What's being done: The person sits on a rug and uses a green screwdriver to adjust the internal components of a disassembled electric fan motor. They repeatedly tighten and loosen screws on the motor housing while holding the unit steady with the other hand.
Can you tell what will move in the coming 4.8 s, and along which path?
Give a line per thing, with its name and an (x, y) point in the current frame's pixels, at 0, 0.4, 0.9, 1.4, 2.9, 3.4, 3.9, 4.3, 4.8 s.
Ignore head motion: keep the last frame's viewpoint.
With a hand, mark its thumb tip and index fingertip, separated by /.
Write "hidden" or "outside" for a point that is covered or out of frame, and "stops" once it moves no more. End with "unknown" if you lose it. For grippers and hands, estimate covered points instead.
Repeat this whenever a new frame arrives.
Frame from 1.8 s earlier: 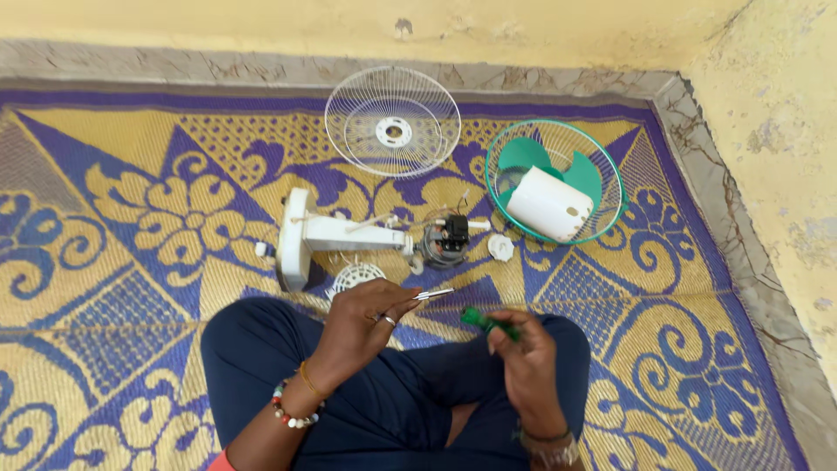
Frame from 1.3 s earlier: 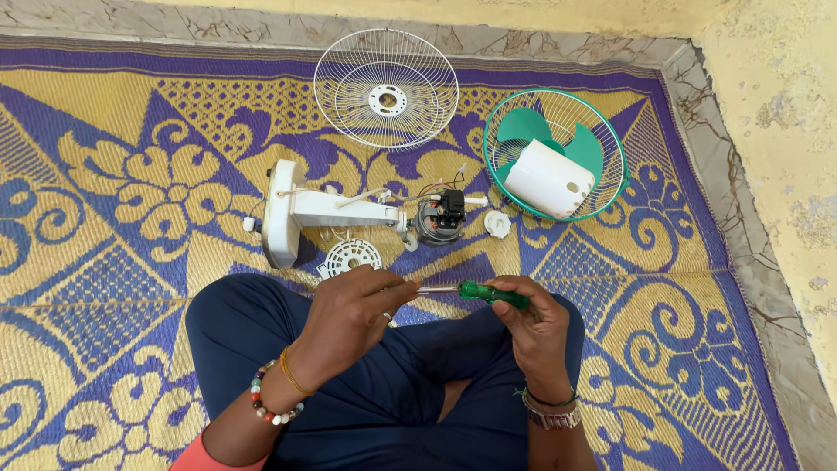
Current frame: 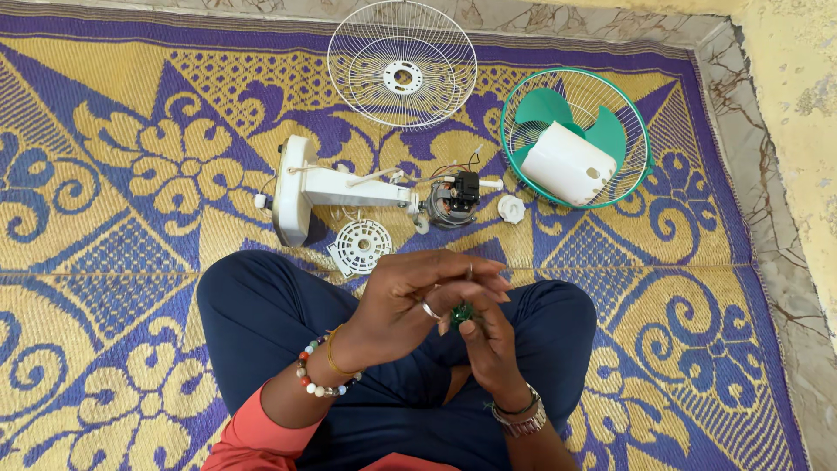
green-handled screwdriver: (462, 311) (465, 307) (462, 309) (461, 303) (513, 268) (543, 159) (506, 156) (503, 156) (493, 158)
white fan stand with exposed motor: (361, 191) (361, 191) (361, 191) (361, 191) (361, 191) (367, 168) (376, 161) stops
left hand: (469, 290)/(490, 265) (468, 286)/(472, 266) (462, 280)/(460, 271) (451, 269)/(441, 269) (451, 305)/(443, 303) (447, 193)/(434, 199) (463, 246)/(448, 192) stops
right hand: (467, 327)/(453, 298) (473, 323)/(455, 304) (474, 324)/(450, 304) (469, 316)/(454, 303) (525, 267)/(562, 211) (542, 166)/(604, 133) (501, 168)/(542, 129) (500, 170)/(538, 131) (488, 170)/(519, 132)

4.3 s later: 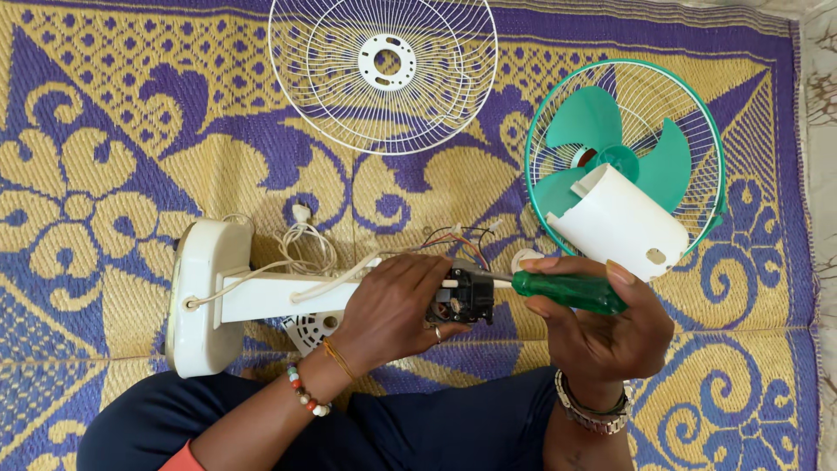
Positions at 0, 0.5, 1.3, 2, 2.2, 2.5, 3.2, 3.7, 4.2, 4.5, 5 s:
green-handled screwdriver: (541, 285) (525, 282) (516, 286) (532, 291) (535, 289) (535, 293) (529, 311) (522, 308) (523, 308) (522, 317) (516, 301)
right hand: (532, 295)/(615, 269) (512, 291)/(578, 258) (511, 311)/(559, 263) (544, 313)/(567, 262) (551, 311)/(575, 258) (565, 304)/(577, 264) (522, 329)/(543, 304) (530, 312)/(544, 289) (522, 316)/(562, 289) (516, 320)/(555, 297) (521, 317)/(547, 280)

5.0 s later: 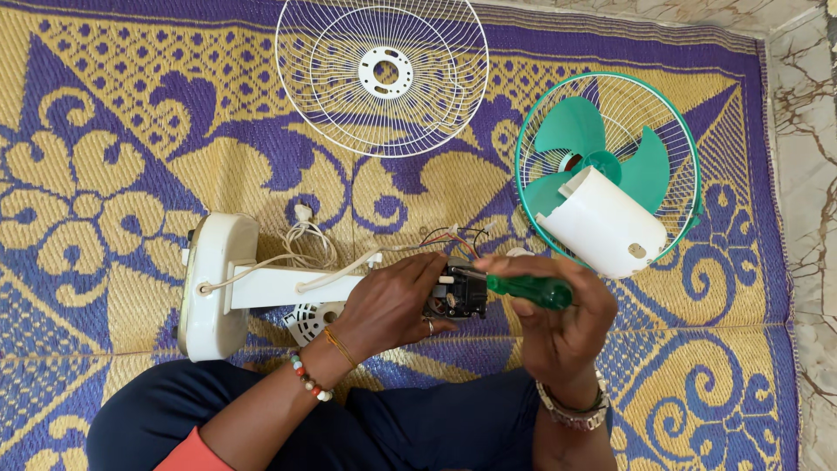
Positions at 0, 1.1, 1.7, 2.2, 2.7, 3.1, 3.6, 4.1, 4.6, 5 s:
green-handled screwdriver: (513, 285) (519, 289) (499, 300) (639, 391) (563, 384) (543, 348) (547, 345) (545, 330) (544, 333) (532, 321)
right hand: (517, 300)/(540, 266) (510, 288)/(539, 271) (489, 307)/(494, 273) (651, 400)/(783, 430) (554, 372)/(644, 386) (537, 347)/(612, 355) (531, 334)/(624, 355) (535, 312)/(617, 336) (531, 316)/(616, 334) (546, 338)/(599, 301)

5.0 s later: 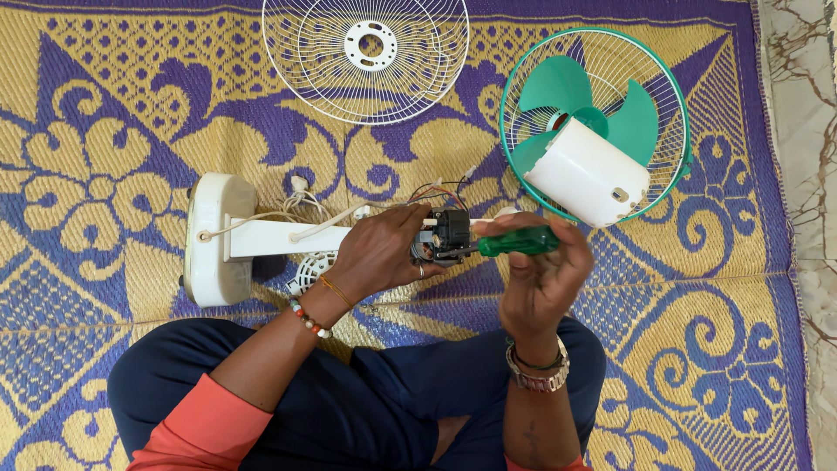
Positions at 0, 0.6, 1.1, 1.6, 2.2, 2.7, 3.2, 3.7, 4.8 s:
green-handled screwdriver: (500, 243) (484, 243) (487, 243) (485, 247) (475, 258) (467, 268) (465, 255) (474, 254) (472, 253)
right hand: (514, 258)/(557, 218) (486, 247)/(515, 209) (484, 243)/(532, 219) (556, 217)/(517, 239) (508, 232)/(512, 274) (554, 260)/(504, 285) (530, 251)/(518, 290) (546, 234)/(534, 283) (540, 230)/(529, 278)

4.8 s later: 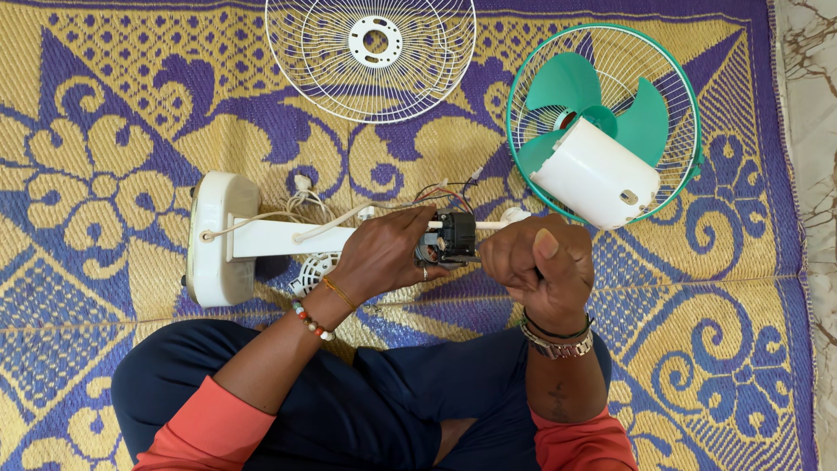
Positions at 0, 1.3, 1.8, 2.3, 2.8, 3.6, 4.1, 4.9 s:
green-handled screwdriver: (480, 259) hidden (468, 279) (502, 287) (539, 296) (528, 267) (518, 264) (533, 247)
right hand: (552, 237)/(539, 285) (518, 221)/(499, 273) (540, 229)/(495, 275) (550, 236)/(483, 258) (684, 283)/(609, 310) (614, 263)/(586, 304) (589, 262)/(577, 300) (570, 245)/(528, 243)

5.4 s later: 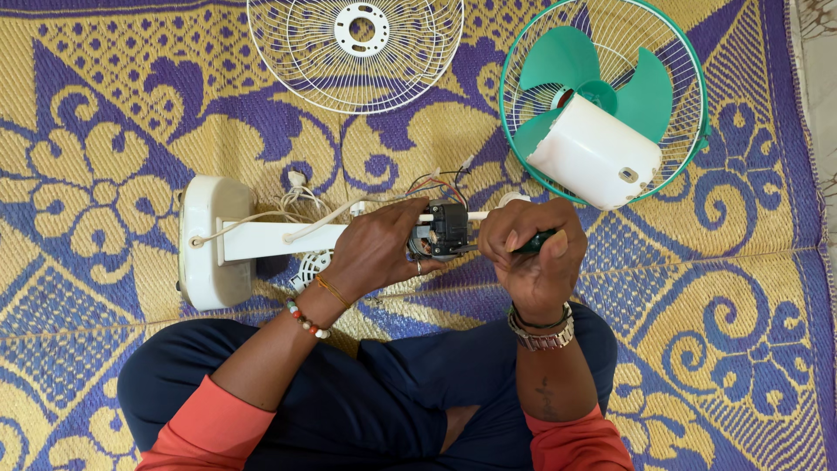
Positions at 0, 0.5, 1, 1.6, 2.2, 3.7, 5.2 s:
green-handled screwdriver: (518, 243) (522, 245) (521, 245) (511, 246) (511, 249) (504, 255) (497, 246)
right hand: (565, 243)/(519, 239) (570, 250)/(521, 239) (569, 249)/(520, 239) (551, 247)/(512, 236) (550, 250)/(511, 241) (545, 247)/(515, 264) (491, 244)/(491, 240)

